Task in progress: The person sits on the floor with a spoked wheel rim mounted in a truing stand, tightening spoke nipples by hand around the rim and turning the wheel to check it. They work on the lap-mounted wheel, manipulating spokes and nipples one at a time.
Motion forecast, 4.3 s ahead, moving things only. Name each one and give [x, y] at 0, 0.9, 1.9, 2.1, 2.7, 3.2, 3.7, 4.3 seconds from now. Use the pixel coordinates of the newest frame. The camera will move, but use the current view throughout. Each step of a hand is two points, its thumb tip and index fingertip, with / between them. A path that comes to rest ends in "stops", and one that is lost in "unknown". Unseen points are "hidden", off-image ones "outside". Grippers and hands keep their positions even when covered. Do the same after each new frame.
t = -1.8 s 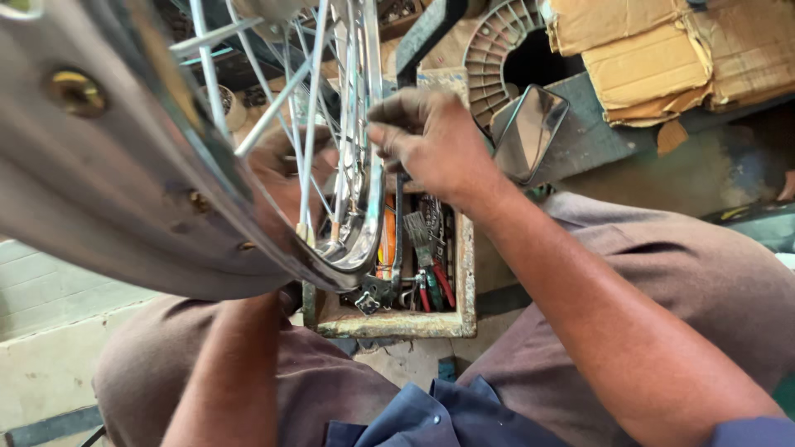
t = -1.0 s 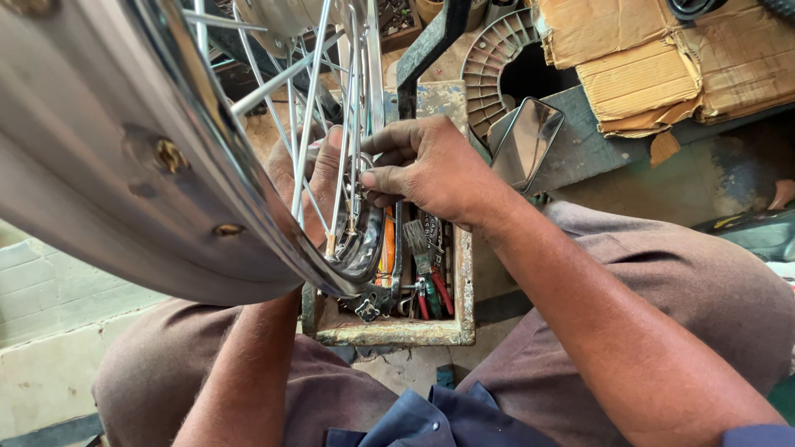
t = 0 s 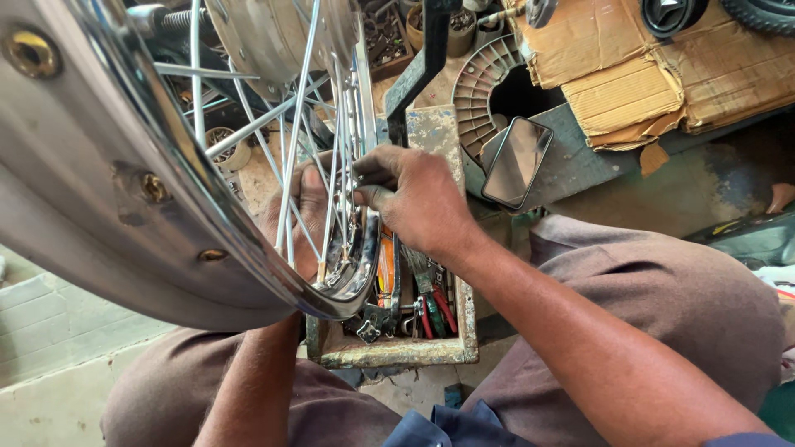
chrome spoked wheel with hub: [205, 143] [207, 126] [196, 116] [197, 111] [207, 104] [185, 101] [186, 106] [200, 114]
round metal spoke wrench: [349, 189] [346, 191] [358, 203] [349, 197] [359, 205] [351, 200] [343, 193] [343, 185]
left hand: [316, 174]/[336, 161] [278, 207]/[281, 188] [304, 175]/[330, 184] [306, 178]/[332, 186] [288, 182]/[312, 185] [302, 192]/[319, 177] [324, 182]/[338, 183] [326, 202]/[318, 183]
right hand: [362, 196]/[362, 172] [351, 198]/[361, 188] [363, 212]/[351, 192] [351, 210]/[342, 192] [369, 216]/[365, 203] [361, 222]/[361, 193] [350, 199]/[341, 183] [350, 192]/[355, 189]

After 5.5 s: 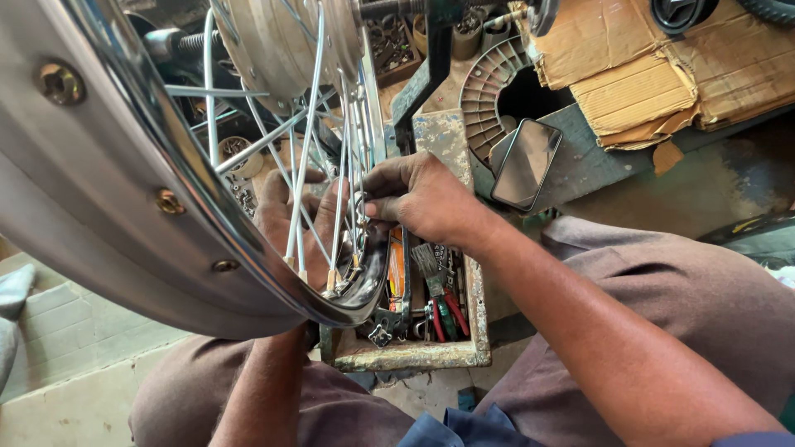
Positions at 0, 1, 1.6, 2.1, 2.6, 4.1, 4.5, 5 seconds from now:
chrome spoked wheel with hub: [205, 149] [225, 132] [217, 139] [208, 148] [210, 133] [285, 86] [272, 80] [293, 64]
left hand: [339, 183]/[320, 181] [318, 205]/[332, 190] [288, 193]/[314, 205] [274, 187]/[301, 188] [292, 189]/[318, 185] [265, 48]/[283, 44] [250, 32]/[271, 50] outside
right hand: [365, 209]/[354, 196] [339, 191]/[352, 187] [370, 145]/[382, 185] [376, 147]/[383, 170] [376, 138]/[381, 158] [379, 7]/[388, 6] [377, 14]/outside [381, 5]/outside

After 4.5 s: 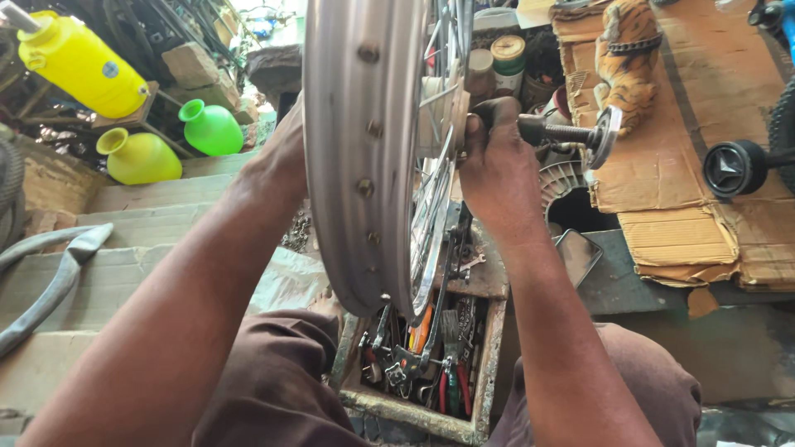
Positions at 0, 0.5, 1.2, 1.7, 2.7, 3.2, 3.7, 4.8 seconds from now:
chrome spoked wheel with hub: [383, 143] [401, 136] [424, 149] [438, 152] [408, 172] [406, 172] [409, 173] [380, 182]
left hand: [382, 109]/[389, 124] [368, 83]/[355, 54] [380, 325]/[382, 285] [378, 307]/[385, 286] [403, 293]/[404, 287] [402, 295]/[403, 289] [404, 295]/[406, 291] [372, 294]/[360, 278]
right hand: [474, 120]/[488, 112] [479, 115]/[486, 111] [488, 109]/[485, 113] [488, 112]/[487, 103] [457, 238]/[476, 236] [455, 238]/[476, 233] [458, 238]/[476, 234] [448, 237]/[472, 237]

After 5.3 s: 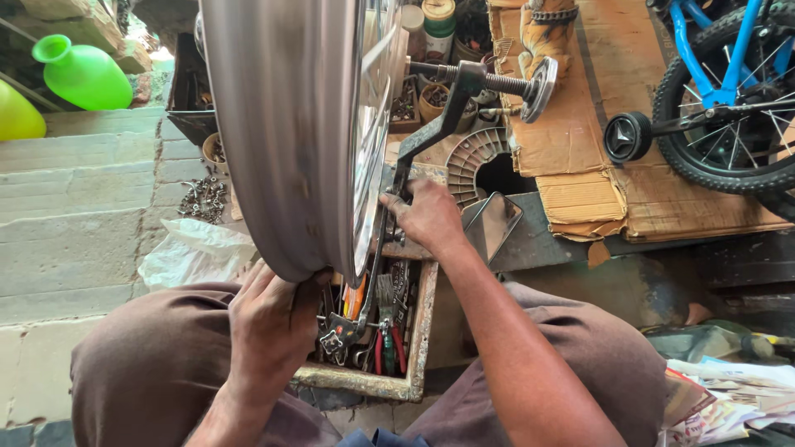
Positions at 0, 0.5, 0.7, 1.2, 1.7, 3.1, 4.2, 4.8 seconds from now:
chrome spoked wheel with hub: [304, 130] [274, 114] [251, 111] [233, 120] [234, 118] [242, 125] [240, 117] [238, 117]
round metal spoke wrench: hidden [390, 210] [368, 216] [350, 200] [347, 201] hidden hidden [296, 236]
left hand: [317, 272]/[320, 262] [312, 221]/[319, 202] [326, 210]/[330, 192] [317, 215]/[323, 194] [325, 204]/[329, 186] [282, 194]/[283, 180] [307, 237]/[312, 216] [299, 238]/[312, 226]
right hand: [380, 200]/[406, 202] [386, 212]/[381, 186] [368, 218]/[366, 195] [354, 198]/[358, 189] [352, 202]/[353, 185] [352, 232]/[347, 223] [349, 215]/[350, 199] [328, 227]/[335, 221]

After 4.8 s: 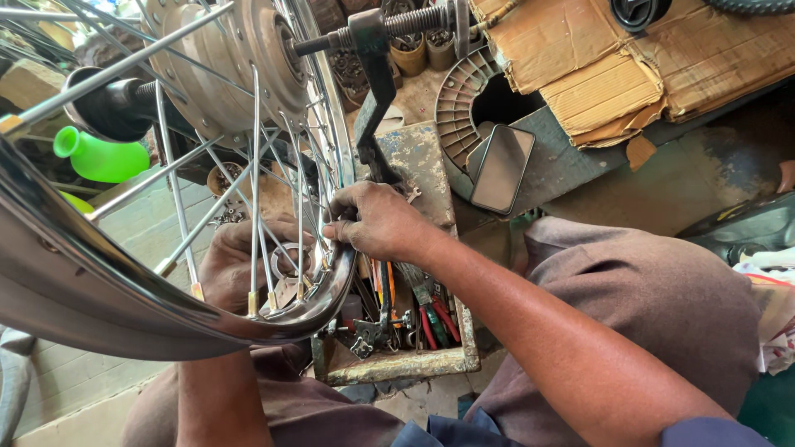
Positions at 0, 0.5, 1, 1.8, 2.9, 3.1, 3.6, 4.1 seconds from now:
chrome spoked wheel with hub: [193, 161] [188, 159] [198, 163] [190, 164] [189, 167] [186, 168] [169, 160] [170, 159]
round metal spoke wrench: [288, 260] [282, 263] [289, 270] [275, 283] [293, 267] [289, 276] [287, 285] [279, 276]
left hand: [291, 261]/[302, 243] [269, 265]/[294, 240] [266, 268]/[294, 244] [251, 298]/[265, 268] [303, 262]/[306, 242] [276, 277]/[297, 251] [230, 295]/[274, 262] [273, 280]/[276, 258]
right hand: [326, 233]/[333, 223] [322, 238]/[331, 228] [322, 232]/[331, 222] [322, 254]/[331, 248] [324, 227]/[330, 219] [321, 237]/[328, 236] [321, 266]/[324, 257] [330, 244]/[333, 227]

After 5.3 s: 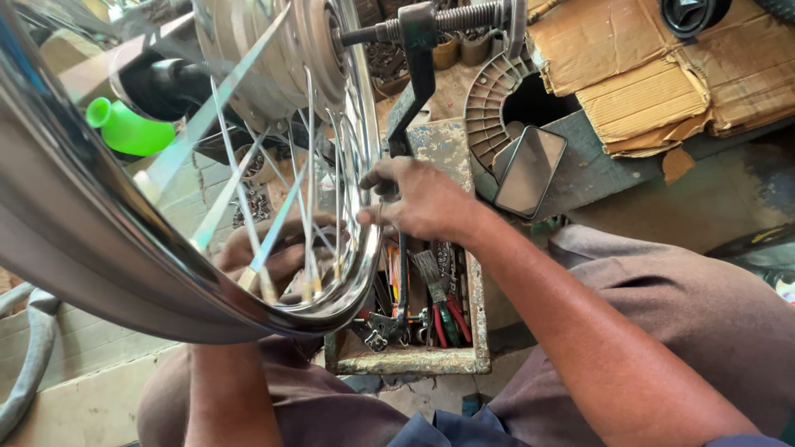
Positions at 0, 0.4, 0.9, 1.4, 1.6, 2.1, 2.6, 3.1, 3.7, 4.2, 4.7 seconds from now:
chrome spoked wheel with hub: [205, 149] [201, 141] [205, 145] [206, 153] [202, 155] [209, 149] [209, 151] [205, 150] [203, 153] [251, 141] [250, 169]
round metal spoke wrench: hidden [297, 265] [296, 254] [316, 257] [298, 273] [320, 257] [330, 243] [331, 252] [331, 263] [374, 202] [414, 146]
left hand: [302, 257]/[320, 219] [287, 282]/[311, 248] [303, 248]/[304, 229] [318, 263]/[331, 232] [271, 282]/[302, 244] [291, 264]/[322, 235] [344, 239]/[340, 215] [315, 223]/[315, 200] [314, 251]/[336, 240] [341, 211]/[337, 197] [56, 142]/[63, 54]
right hand: [360, 227]/[366, 194] [347, 243]/[356, 211] [347, 216]/[357, 189] [346, 222]/[356, 196] [343, 254]/[356, 227] [349, 210]/[362, 181] [359, 206]/[367, 166] [364, 203]/[360, 182] [355, 208]/[357, 189] [370, 242]/[366, 210] [419, 146]/[400, 131]

